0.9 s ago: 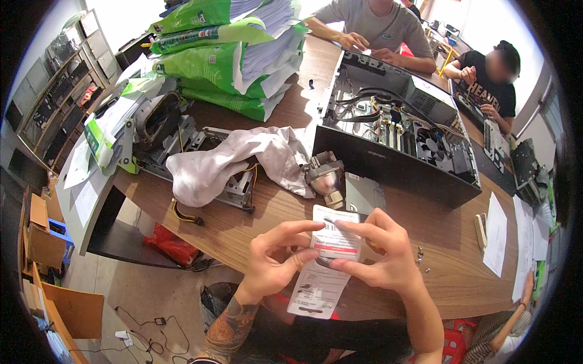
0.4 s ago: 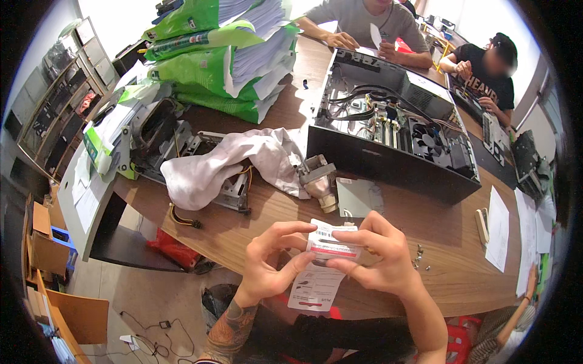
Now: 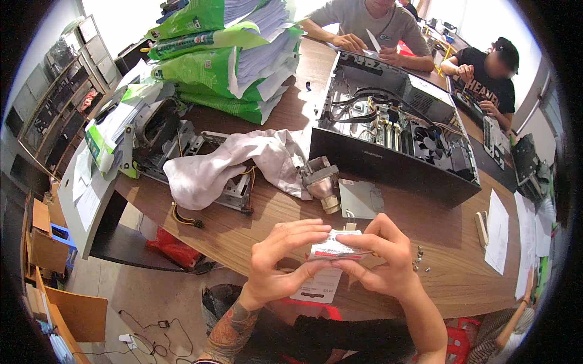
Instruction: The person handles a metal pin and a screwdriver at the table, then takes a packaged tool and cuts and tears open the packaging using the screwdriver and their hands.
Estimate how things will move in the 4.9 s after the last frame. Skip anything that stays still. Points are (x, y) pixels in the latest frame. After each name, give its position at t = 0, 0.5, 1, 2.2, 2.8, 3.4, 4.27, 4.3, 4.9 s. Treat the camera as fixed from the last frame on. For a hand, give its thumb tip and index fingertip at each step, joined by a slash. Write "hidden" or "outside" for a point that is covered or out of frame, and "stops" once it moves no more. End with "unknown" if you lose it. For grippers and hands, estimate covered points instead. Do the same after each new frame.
red and white tool package: (326, 264) (327, 262) (325, 264) (327, 271) (325, 262) (320, 256) (328, 250) (327, 249) (323, 258)
yellow-handled screwdriver: (374, 253) (371, 251) (369, 251) (371, 260) (369, 253) (376, 247) (385, 237) (384, 238) (378, 242)
left hand: (327, 263)/(327, 233) (323, 258)/(321, 239) (321, 257)/(318, 245) (322, 263)/(318, 255) (321, 254)/(314, 242) (318, 253)/(309, 235) (317, 251)/(309, 222) (316, 251)/(309, 222) (312, 251)/(305, 226)
right hand: (336, 266)/(342, 237) (334, 261)/(337, 238) (331, 265)/(332, 243) (335, 264)/(334, 250) (335, 262)/(333, 243) (383, 227)/(373, 210) (350, 243)/(351, 235) (348, 243)/(350, 235) (343, 250)/(344, 237)

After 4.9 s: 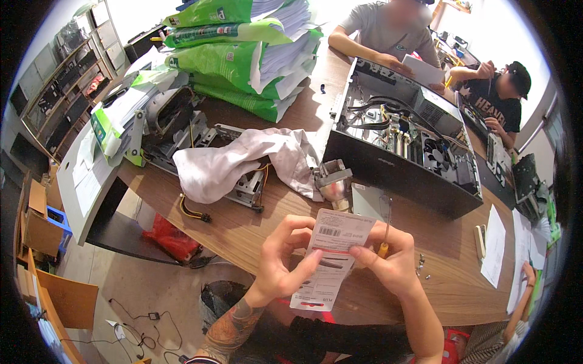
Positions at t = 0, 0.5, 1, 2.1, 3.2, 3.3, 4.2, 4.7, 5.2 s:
red and white tool package: (331, 259) (335, 262) (334, 267) (342, 271) (341, 265) (339, 266) stops
yellow-handled screwdriver: (384, 247) (387, 246) (383, 251) (379, 251) (382, 255) (380, 255) stops
left hand: (320, 252)/(315, 227) (326, 253)/(323, 231) (322, 253)/(320, 233) (319, 258)/(338, 265) (336, 263)/(329, 246) (335, 263)/(330, 248) (332, 256)/(333, 245) stops
right hand: (350, 253)/(351, 240) (353, 250)/(353, 239) (351, 256)/(350, 243) (352, 281)/(347, 243) (342, 270)/(345, 247) (342, 269)/(344, 245) (342, 261)/(346, 245) stops

